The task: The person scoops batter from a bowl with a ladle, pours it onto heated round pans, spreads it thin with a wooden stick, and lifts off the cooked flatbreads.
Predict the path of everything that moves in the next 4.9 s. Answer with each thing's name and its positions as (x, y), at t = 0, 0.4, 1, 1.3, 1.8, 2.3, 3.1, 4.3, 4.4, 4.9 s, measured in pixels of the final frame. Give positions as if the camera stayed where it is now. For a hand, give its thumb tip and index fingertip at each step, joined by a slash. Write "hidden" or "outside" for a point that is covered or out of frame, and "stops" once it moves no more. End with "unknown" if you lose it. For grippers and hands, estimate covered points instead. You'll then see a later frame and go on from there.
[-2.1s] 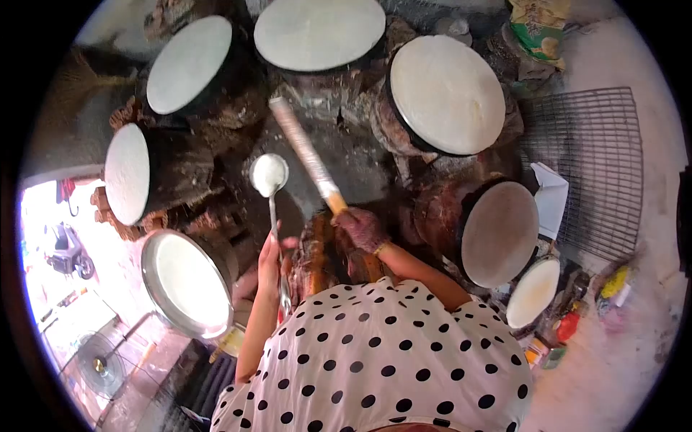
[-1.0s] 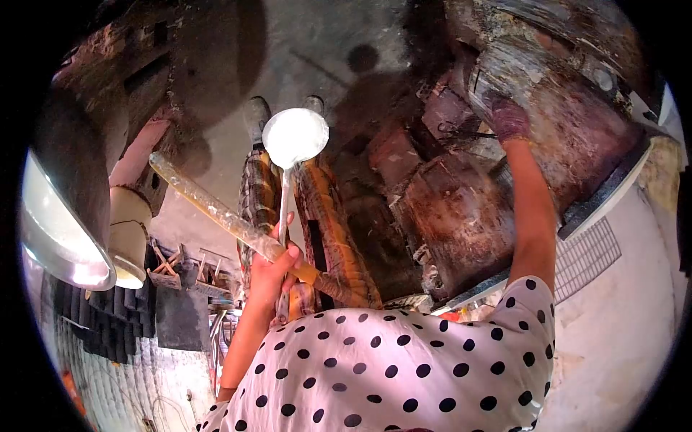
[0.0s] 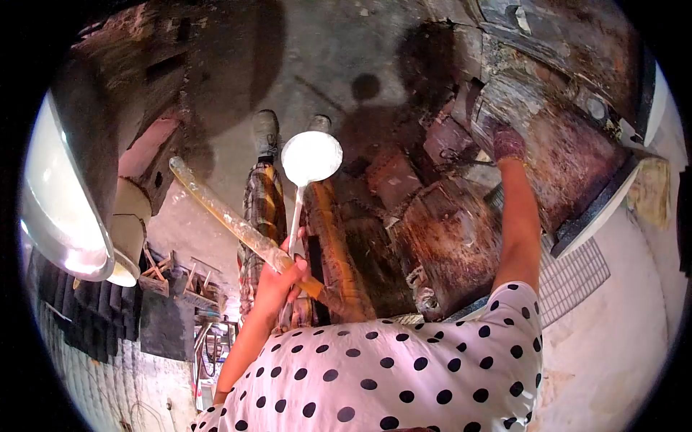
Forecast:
metal ladle: (301, 197) (276, 227) (74, 262) (71, 218) hidden hidden (608, 337) (520, 327) (540, 338) (572, 326)
wooden spreading stick: (243, 229) (216, 264) (43, 285) (64, 276) hidden hidden (549, 307) (458, 323) (453, 328) (470, 315)
left hand: (306, 263)/(298, 233) (295, 294)/(281, 256) (88, 282)/(89, 264) (82, 240)/(87, 226) unknown
right hand: (500, 136)/(501, 135) (312, 326)/(315, 304) (85, 343)/(68, 294) (94, 321)/(87, 286) unknown

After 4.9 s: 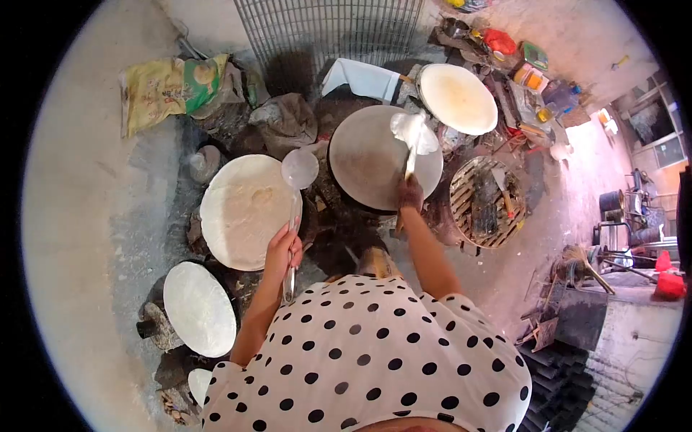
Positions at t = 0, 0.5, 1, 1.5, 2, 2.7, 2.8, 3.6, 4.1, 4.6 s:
metal ladle: (295, 207) (279, 215) (286, 268) (294, 349) (288, 333) (298, 333) (300, 335) (307, 332) (302, 315) (288, 327)
wooden spreading stick: (412, 160) (408, 146) (404, 138) (391, 137) (386, 145) (385, 147) (381, 163) (390, 178) (355, 190) (355, 210)
left hand: (292, 229)/(300, 218) (289, 243)/(293, 233) (294, 290)/(301, 298) (301, 349)/(314, 353) (304, 348)/(317, 352) (309, 345)/(322, 349) (311, 345)/(324, 349) (317, 345)/(331, 349) (306, 335)/(315, 343) (291, 347)/(301, 356)
right hand: (402, 179)/(408, 175) (407, 167)/(412, 164) (415, 157)/(416, 153) (413, 155)/(411, 148) (411, 160)/(409, 151) (415, 159)/(410, 150) (413, 167)/(407, 159) (428, 184)/(420, 173) (360, 220)/(362, 210) (361, 228)/(364, 228)

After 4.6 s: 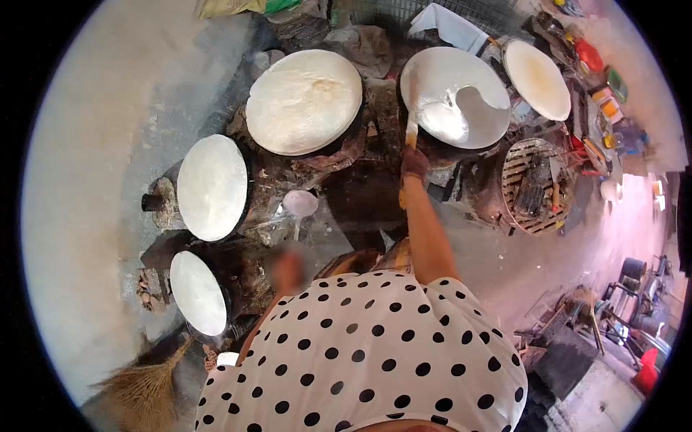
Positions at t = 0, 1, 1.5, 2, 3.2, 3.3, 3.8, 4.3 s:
metal ladle: (297, 225) (356, 180) (377, 171) (399, 170) (433, 118) (432, 120) (392, 170) (281, 196)
wooden spreading stick: (412, 130) (468, 134) (492, 113) (496, 125) (481, 127) (453, 140) (465, 139) (435, 76)
left hand: (292, 248)/(298, 263) (349, 207)/(357, 223) (374, 199)/(382, 211) (393, 202)/(400, 198) (433, 134)/(443, 135) (426, 135)/(435, 135) (392, 200)/(400, 195) (288, 226)/(298, 212)
right hand: (412, 148)/(414, 152) (477, 165)/(477, 171) (496, 148)/(497, 143) (486, 151)/(488, 139) (475, 165)/(478, 152) (466, 166)/(467, 153) (484, 169)/(483, 157) (452, 114)/(452, 103)

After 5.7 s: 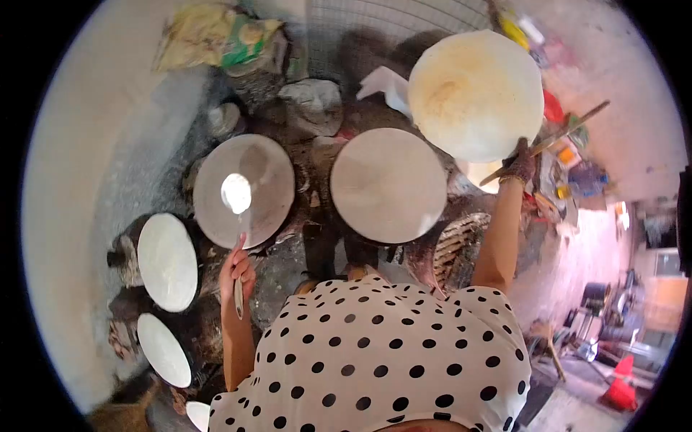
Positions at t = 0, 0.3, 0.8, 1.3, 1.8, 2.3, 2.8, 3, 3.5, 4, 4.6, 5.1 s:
metal ladle: (240, 227) (276, 215) (261, 207) (234, 181) (230, 171) (159, 209) (186, 282) (186, 280) (196, 290) (207, 303) (206, 308) (208, 310)
wooden spreading stick: (546, 143) (530, 193) (508, 193) (308, 161) (290, 191) (268, 199) (250, 180) (238, 173) (234, 173) (228, 180) (232, 170) (233, 196)
thin round flatbread: (476, 96) (487, 148) stops
left hand: (235, 251)/(243, 237) (267, 237)/(278, 223) (246, 228)/(257, 215) (236, 184)/(241, 186) (228, 187)/(228, 175) (168, 233)/(167, 221) (193, 299)/(196, 288) (195, 300)/(198, 289) (204, 307)/(208, 297) (217, 320)/(219, 309) (220, 326)/(220, 314) (220, 327)/(221, 316)
right hand: (517, 141)/(513, 148) (505, 180)/(503, 185) (490, 187)/(493, 188) (357, 200)/(352, 179) (303, 233)/(306, 217) (268, 224)/(275, 214) (254, 206)/(263, 193) (260, 199)/(264, 187) (259, 190)/(262, 180) (255, 187)/(255, 179) (259, 179)/(259, 167) (264, 187)/(258, 178)

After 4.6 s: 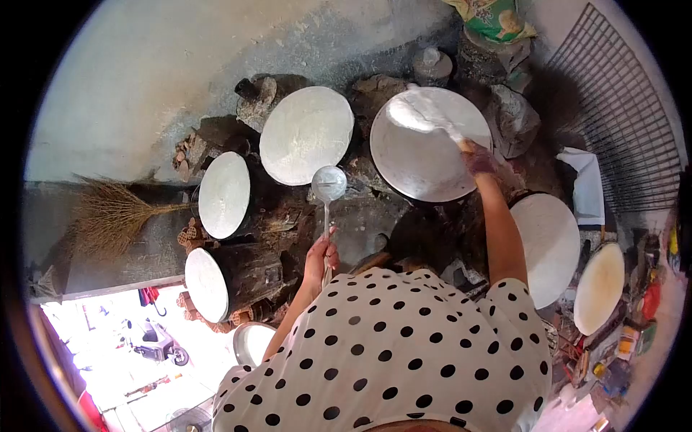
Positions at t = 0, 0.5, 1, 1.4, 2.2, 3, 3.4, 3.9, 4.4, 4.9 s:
metal ladle: (327, 214) (325, 216) (325, 233) (326, 253) (295, 262) (286, 265) (302, 256) (325, 248) stops
wooden spreading stick: (442, 123) (424, 143) (437, 144) (439, 146) (409, 193) (422, 195) (452, 200) (469, 191) (483, 172) (447, 168)
left hand: (325, 239)/(333, 229) (324, 240)/(332, 231) (328, 256)/(334, 247) (326, 278)/(332, 271) (295, 289)/(300, 281) (284, 285)/(292, 275) (299, 276)/(308, 267) (320, 269)/(330, 259) (323, 266)/(333, 256) (319, 270)/(329, 260)
right hand: (461, 153)/(465, 143) (458, 163)/(457, 150) (469, 161)/(464, 149) (472, 171)/(466, 157) (395, 210)/(402, 210) (408, 215)/(410, 223) (443, 227)/(443, 233) (464, 224)/(463, 227) (476, 197)/(474, 204) (445, 193)/(453, 184)

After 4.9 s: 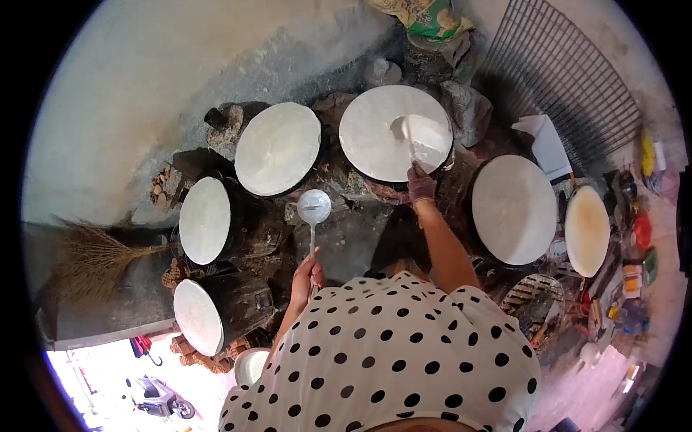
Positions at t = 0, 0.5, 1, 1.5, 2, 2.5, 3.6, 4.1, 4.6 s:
metal ladle: (313, 234) (315, 234) (336, 218) (375, 160) (346, 195) (302, 277) (239, 393) (248, 352) (318, 275)
wooden spreading stick: (412, 149) (425, 151) (422, 147) (401, 164) (414, 160) (403, 150) (214, 361) (167, 131) (635, 195)
thin round flatbread: (198, 316) (198, 316) (198, 316) (198, 316) (198, 316) (198, 316) (196, 322) (169, 163) (576, 123)
left hand: (311, 259)/(319, 249) (314, 259)/(322, 249) (333, 233)/(341, 228) (377, 167)/(382, 169) (343, 211)/(353, 205) (305, 287)/(309, 281) (248, 397)/(247, 389) (261, 365)/(262, 355) (321, 300)/(331, 289)
right hand: (415, 171)/(421, 163) (423, 171)/(424, 166) (433, 172)/(432, 163) (417, 202)/(418, 190) (423, 193)/(426, 181) (410, 163)/(416, 154) (211, 347)/(209, 343) (171, 162)/(186, 150) (612, 182)/(606, 180)

